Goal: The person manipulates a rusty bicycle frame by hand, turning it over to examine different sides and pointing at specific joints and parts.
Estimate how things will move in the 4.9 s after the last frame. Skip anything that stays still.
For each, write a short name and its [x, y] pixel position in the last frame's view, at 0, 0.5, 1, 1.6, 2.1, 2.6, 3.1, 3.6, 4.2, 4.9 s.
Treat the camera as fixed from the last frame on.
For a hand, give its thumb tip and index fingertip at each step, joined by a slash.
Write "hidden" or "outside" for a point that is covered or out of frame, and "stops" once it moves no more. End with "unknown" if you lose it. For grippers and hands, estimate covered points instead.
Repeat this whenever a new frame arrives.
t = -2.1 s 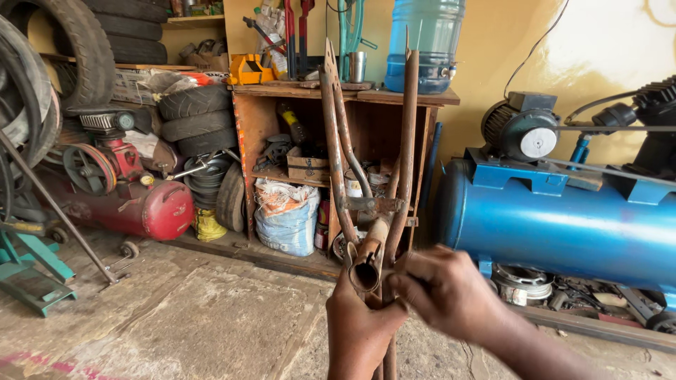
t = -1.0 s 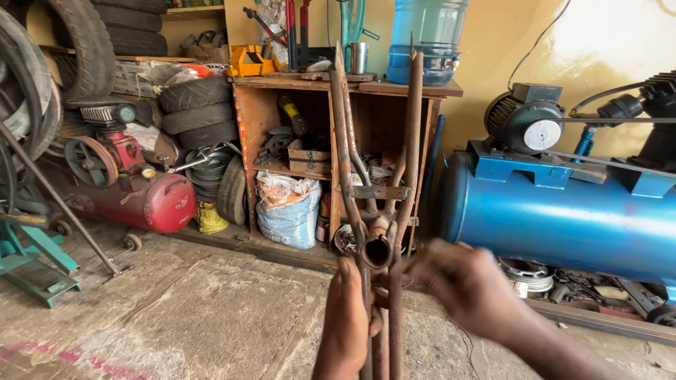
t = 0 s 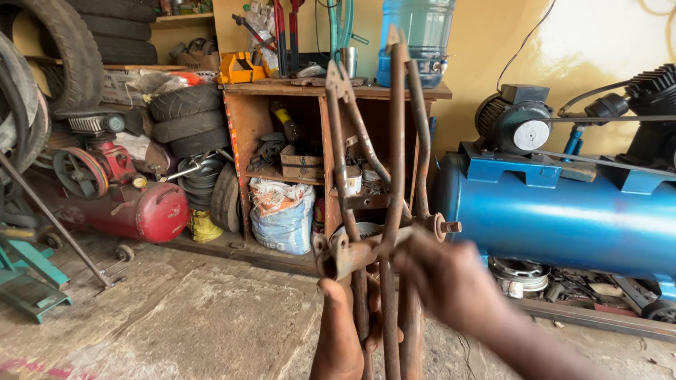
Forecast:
rusty bicycle frame: [387, 243] [388, 244] [388, 246] [405, 260] [421, 261] [419, 256] [431, 250] [410, 238] [408, 238] [398, 241]
small piece of sandpaper: hidden [429, 239] [427, 239] [427, 252] [443, 254] [460, 255] [489, 253] hidden hidden [443, 265]
left hand: [317, 281]/[373, 275] [385, 294]/[373, 260] [405, 295]/[381, 263] [423, 307]/[400, 282] [439, 309]/[418, 275] [445, 310]/[425, 275] [460, 299]/[415, 252] [421, 287]/[392, 261] [423, 285]/[391, 254] [417, 295]/[386, 245]
right hand: [404, 252]/[405, 256] [424, 254]/[432, 242] [421, 257]/[417, 227] [438, 258]/[427, 234] [454, 265]/[449, 239] [462, 262]/[462, 237] [489, 264]/[478, 265] [482, 271]/[479, 264] [451, 266]/[450, 267] [457, 266]/[465, 273]

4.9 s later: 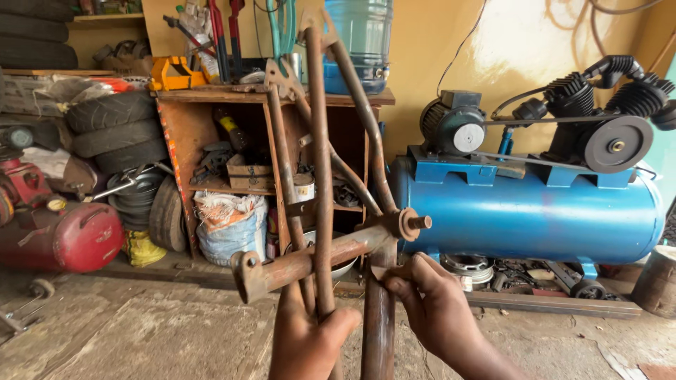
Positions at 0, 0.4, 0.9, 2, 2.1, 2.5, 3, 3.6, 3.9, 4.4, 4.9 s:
rusty bicycle frame: [333, 251] [331, 252] [328, 249] [318, 250] [320, 242] [322, 234] [333, 207] [219, 185] [190, 183] [206, 179] [163, 171]
small piece of sandpaper: [380, 272] [386, 262] hidden hidden [421, 237] [397, 254] [399, 271] [402, 290] [373, 316] [354, 308] hidden
left hand: [353, 308]/[322, 257] [346, 313]/[320, 267] [345, 304]/[321, 271] [342, 300]/[318, 270] [343, 300]/[319, 269] [344, 279]/[320, 272] [364, 292]/[341, 284] [280, 275]/[252, 271] [266, 272]/[233, 273] [284, 273]/[242, 264] [253, 266]/[212, 270]
right hand: [394, 272]/[402, 279] [400, 265]/[405, 272] [408, 258]/[419, 265] [426, 245]/[420, 238] [432, 240]/[418, 246] [407, 260]/[387, 272] [409, 240]/[397, 253] [412, 305]/[406, 305] [393, 327]/[394, 329] [361, 318]/[369, 319] [391, 293]/[392, 295]

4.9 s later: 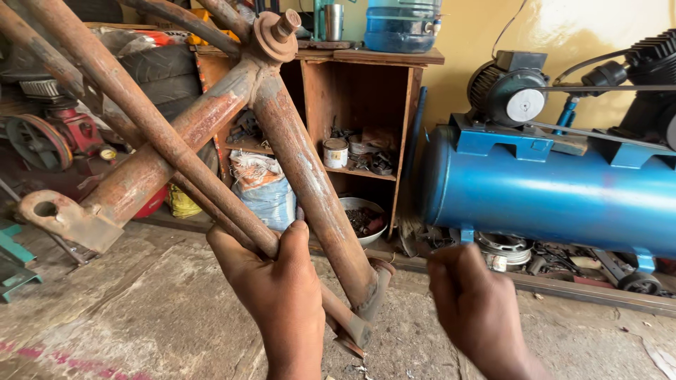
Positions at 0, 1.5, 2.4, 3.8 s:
rusty bicycle frame: [211, 114] [203, 122] [206, 115] [222, 164]
small piece of sandpaper: hidden [430, 236] [374, 265] [388, 254]
left hand: [298, 220]/[257, 220] [281, 224]/[244, 222] [293, 222]/[253, 219] [277, 236]/[250, 244]
right hand: [438, 263]/[439, 265] [441, 248]/[442, 244] [389, 287]/[386, 276] [411, 273]/[400, 269]

